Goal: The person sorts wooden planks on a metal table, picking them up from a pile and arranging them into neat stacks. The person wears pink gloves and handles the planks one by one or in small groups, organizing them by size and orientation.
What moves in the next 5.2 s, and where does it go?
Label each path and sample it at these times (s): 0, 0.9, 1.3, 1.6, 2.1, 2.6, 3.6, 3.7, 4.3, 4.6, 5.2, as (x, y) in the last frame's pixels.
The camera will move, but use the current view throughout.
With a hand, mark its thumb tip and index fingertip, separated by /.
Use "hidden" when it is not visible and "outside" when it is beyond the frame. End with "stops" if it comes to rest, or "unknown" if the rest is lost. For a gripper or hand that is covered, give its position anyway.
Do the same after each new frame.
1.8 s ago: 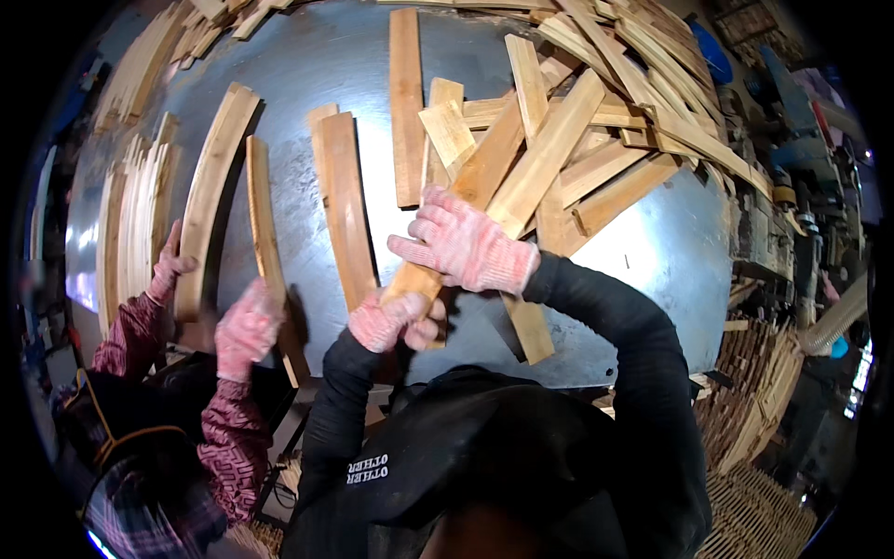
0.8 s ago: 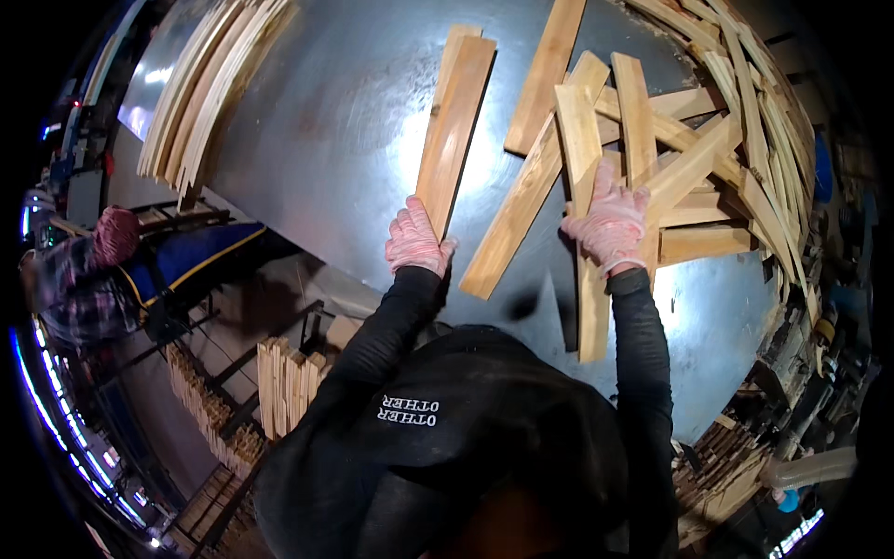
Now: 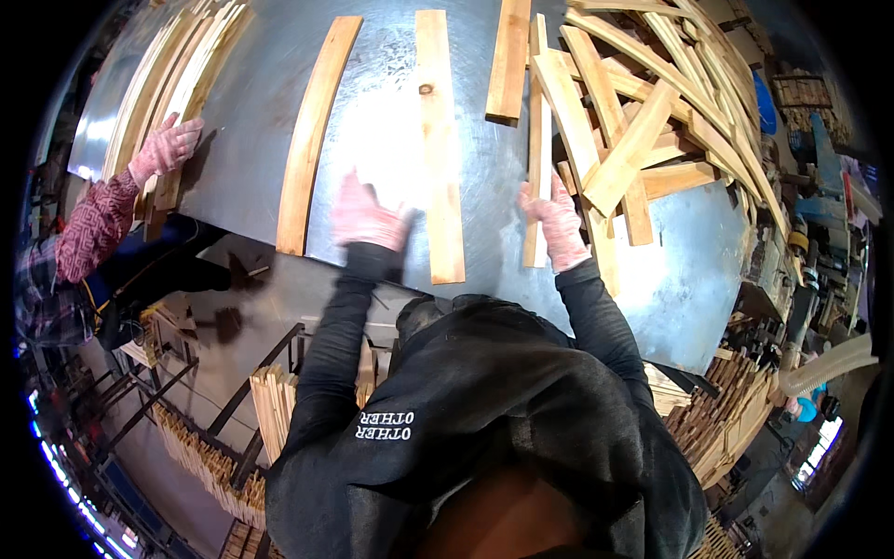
reddish wooden plank: (313, 129) (313, 129) (313, 129) (313, 129) (313, 129) (313, 129) (369, 132) (347, 125) (181, 91) (205, 9) hidden
pale wooden plank with a knot: (439, 143) (404, 131) (387, 71) stops
brown wooden plank: (508, 56) (508, 56) (482, 117) (411, 144) (392, 152) (392, 152) (376, 115) (357, 111) (185, 81) (208, 5) hidden
yellowish wooden plank: (538, 140) (499, 48) (513, 155) (534, 160) (451, 95) (240, 166) (239, 135) stops
long wooden plank: hidden hidden hidden hidden hidden hidden (511, 7) (511, 7) (458, 3) (468, 9) (359, 80)
left hand: (407, 204)/(360, 170) (380, 203)/(360, 192) (490, 163)/(490, 158) (407, 213)/(382, 202) (456, 213)/(432, 185) (244, 201)/(220, 204) (413, 205)/(401, 178) (381, 208)/(384, 175) (181, 150)/(169, 160) (180, 43)/(170, 50) (353, 89)/(383, 96)
right hand: (530, 204)/(536, 169) (487, 106)/(521, 77) (512, 200)/(492, 193) (547, 209)/(521, 204) (497, 181)/(490, 158) (388, 217)/(428, 161) (365, 157)/(395, 119) (381, 112)/(403, 72) (500, 30)/(525, 5) (507, 34)/(531, 9) (401, 43)/(423, 46)

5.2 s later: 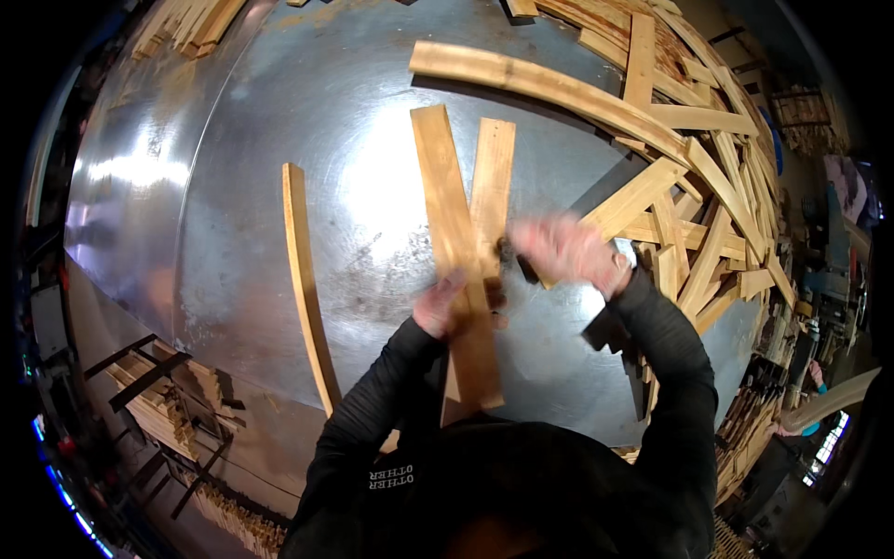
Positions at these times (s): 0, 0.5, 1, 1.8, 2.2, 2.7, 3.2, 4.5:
pale wooden plank with a knot: (487, 224) (487, 224) (487, 224) (487, 224) (412, 277) (412, 258) (424, 238) (425, 238)
long wooden plank: (454, 252) (404, 286) (403, 288) (400, 299) (390, 273) (380, 252) (380, 237) (383, 233)
pale wooden plank: hidden hidden (609, 204) (433, 283) (396, 256) (386, 244) (387, 233) (394, 226)
light wooden plank: hidden hidden hidden hidden hidden (666, 191) (625, 216) (431, 239)
left hand: (453, 273)/(477, 266) (359, 289)/(428, 280) (417, 294)/(415, 284) (416, 316)/(369, 288) (425, 338)/(367, 300) (421, 346)/(362, 310) (421, 342)/(366, 303) (433, 338)/(389, 296)
right hand: (520, 235)/(528, 216) (574, 195)/(575, 162) (556, 213)/(623, 220) (444, 361)/(459, 322) (415, 343)/(416, 306) (544, 117)/(599, 117) (555, 289)/(548, 269) (609, 257)/(604, 262)

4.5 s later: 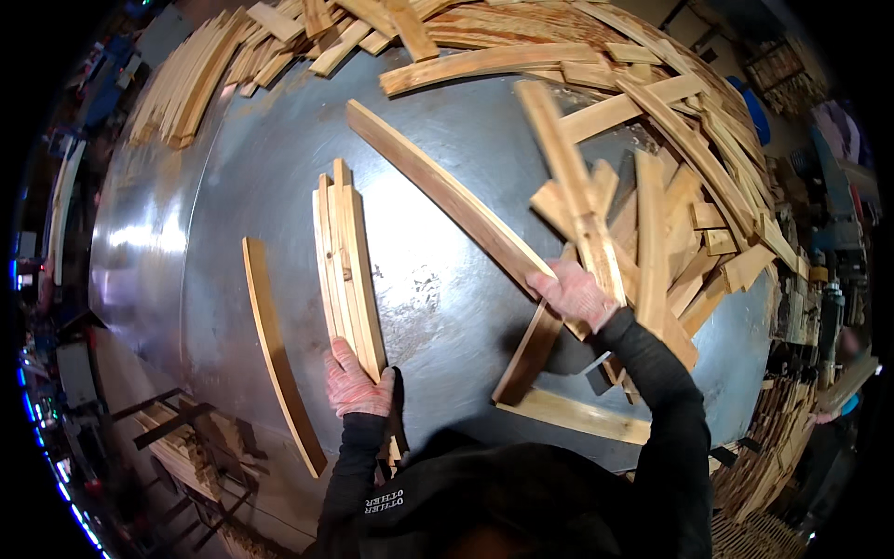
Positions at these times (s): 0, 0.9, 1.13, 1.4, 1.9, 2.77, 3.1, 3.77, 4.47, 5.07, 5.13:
long wooden plank: (330, 286) (327, 304) (327, 308) (327, 308) (327, 308) (314, 311) (314, 311) (326, 376) (326, 376) (326, 376) (320, 380)
pale wooden plank: (341, 279) (339, 298) (338, 303) (338, 303) (338, 303) hidden hidden hidden hidden hidden hidden
light wooden plank: (365, 286) (361, 303) (360, 307) (360, 307) (360, 307) hidden hidden hidden hidden hidden hidden
pair of wooden planks: (454, 203) (482, 119) (473, 226) (462, 290) (405, 324) (350, 309) (348, 311) (367, 363) hidden hidden hidden
curved wooden plank: (651, 238) (642, 237) (642, 245) (505, 292) (475, 294) (373, 322) (363, 316) (382, 363) hidden hidden hidden
knotty wooden plank: (573, 189) (577, 207) (577, 207) (577, 207) (577, 207) (565, 263) (383, 319) (398, 357) hidden hidden hidden
long curved wooden plank: hidden hidden (631, 255) (631, 255) (631, 255) (631, 255) (631, 255) (582, 318) (433, 319) (391, 319) (386, 320)
left hand: (384, 375)/(333, 339) (465, 129)/(480, 136) (460, 248)/(494, 237) (485, 327)/(476, 308) (406, 367)/(384, 361) (373, 391)/(314, 353) (366, 380)/(306, 352) (467, 406)/(446, 375) (455, 413)/(437, 406) (407, 411)/(373, 376) (390, 413)/(355, 384)
right hand: (533, 273)/(542, 279) (613, 357)/(622, 353) (609, 347)/(616, 339) (503, 399)/(518, 363) (471, 402)/(483, 354) (572, 342)/(573, 322) (398, 444)/(391, 416) (605, 338)/(563, 319) (491, 343)/(474, 338) (420, 360)/(449, 332) (401, 365)/(436, 334)

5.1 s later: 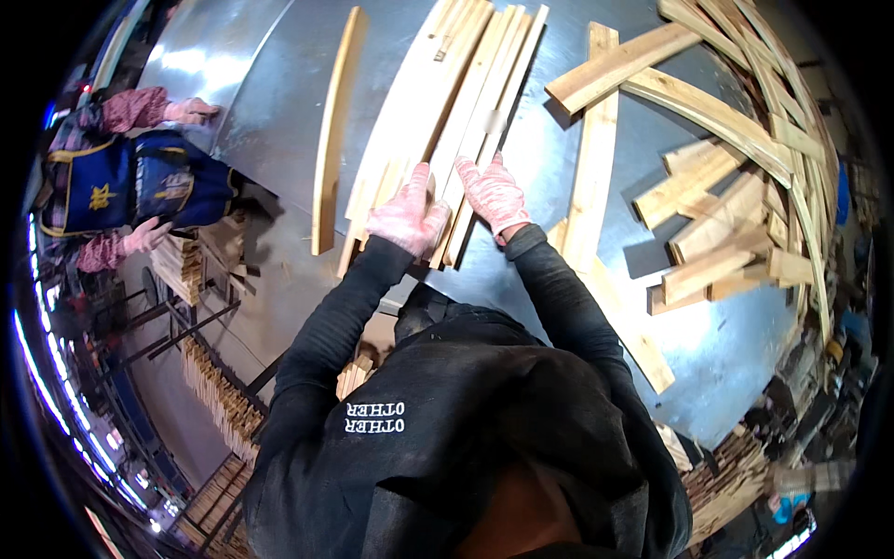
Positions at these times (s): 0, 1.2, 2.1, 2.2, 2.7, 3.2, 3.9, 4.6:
long wooden plank: (384, 126) (388, 88) hidden hidden hidden hidden hidden hidden
tan wooden plank: (594, 147) (594, 147) (527, 132) (511, 144) (470, 163) (468, 130) (488, 120) (500, 103)
smooth wooden plank: (622, 66) (590, 22) (604, 153) (612, 166) (570, 214) (588, 202) (472, 117) (482, 154)
left hand: (430, 207)/(407, 163) outside (523, 201)/(520, 185) (515, 205)/(512, 194) (429, 248)/(497, 269) (470, 235)/(461, 223) (488, 236)/(493, 223) (519, 227)/(519, 218)
right hand: (464, 161)/(505, 156) (571, 41)/(624, 39) (593, 194)/(595, 169) (598, 211)/(592, 184) (595, 328)/(631, 285) (600, 179)/(569, 176) (556, 204)/(577, 161) (570, 191)/(616, 170)

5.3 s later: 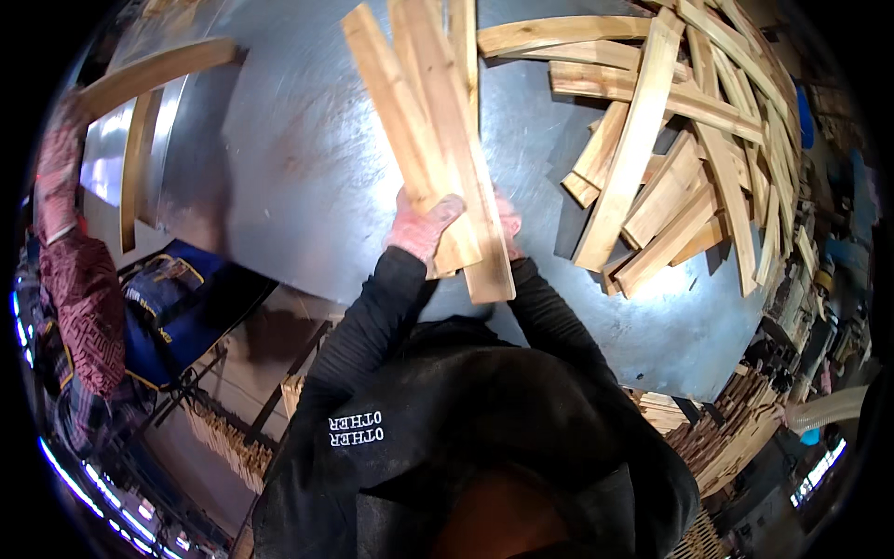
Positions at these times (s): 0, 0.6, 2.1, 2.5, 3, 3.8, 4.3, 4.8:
bundle of wooden planks: (444, 133) (436, 162) (351, 149) stops
narrow pale wooden plank: hidden hidden (268, 145) (277, 174) stops
pale curved wooden plank: (636, 140) (636, 140) (627, 125) (667, 208) (698, 147) (841, 313) hidden hidden
streaked wooden plank: (657, 95) (657, 95) (657, 95) (674, 104) (656, 65) (634, 146) (575, 182) (546, 179)
left hand: (452, 200)/(433, 185) (426, 222)/(426, 205) (275, 212)/(251, 206) (550, 98)/(558, 29) (541, 53)/(559, 2) (529, 249)/(500, 192) (542, 256)/(507, 212) (491, 274)/(474, 240)
right hand: (479, 191)/(469, 176) (457, 218)/(470, 191) (588, 146)/(647, 128) (657, 217)/(689, 209) (701, 237)/(734, 219) (801, 344)/(818, 342) (636, 246)/(685, 211) (656, 197)/(674, 166)

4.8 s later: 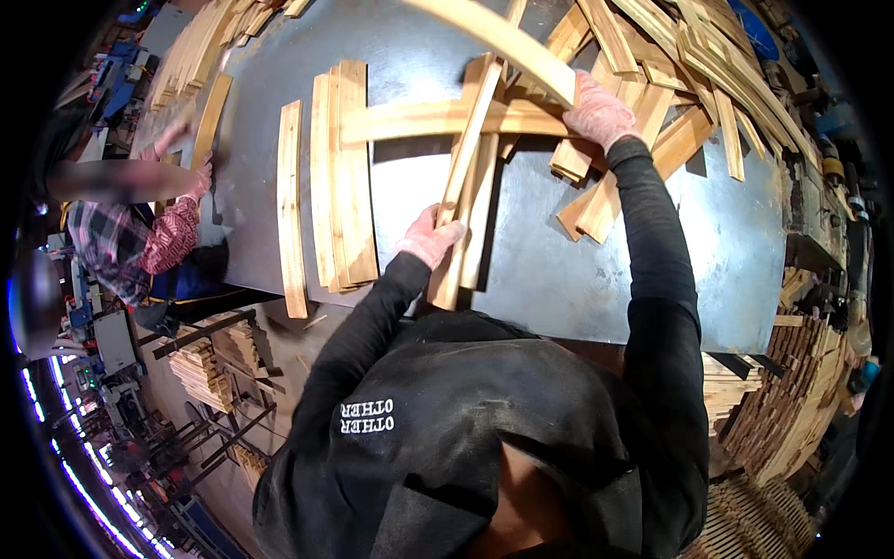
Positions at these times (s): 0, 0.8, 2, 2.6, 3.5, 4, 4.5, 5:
streaked wooden plank: (472, 133) (435, 118) (395, 157) (368, 136) (321, 160) (316, 169) hidden hidden
slim wooden plank: hidden hidden hidden outside (448, 98) (337, 156) hidden hidden
long knotty wooden plank: hidden hidden hidden (599, 18) (599, 18) (533, 37) (344, 141) (301, 154)
left hand: (453, 226)/(437, 206) (426, 186)/(442, 188) (402, 218)/(365, 203) (400, 231)/(352, 208) (456, 172)/(458, 158) (340, 238)/(306, 217) (360, 183)/(353, 178) (420, 103)/(387, 77)
right hand: (572, 110)/(578, 81) (417, 165)/(451, 142) (450, 201)/(480, 178) (421, 121)/(411, 102) (521, 31)/(511, 1) (534, 46)/(545, 65) (491, 96)/(536, 68) (547, 94)/(577, 110)

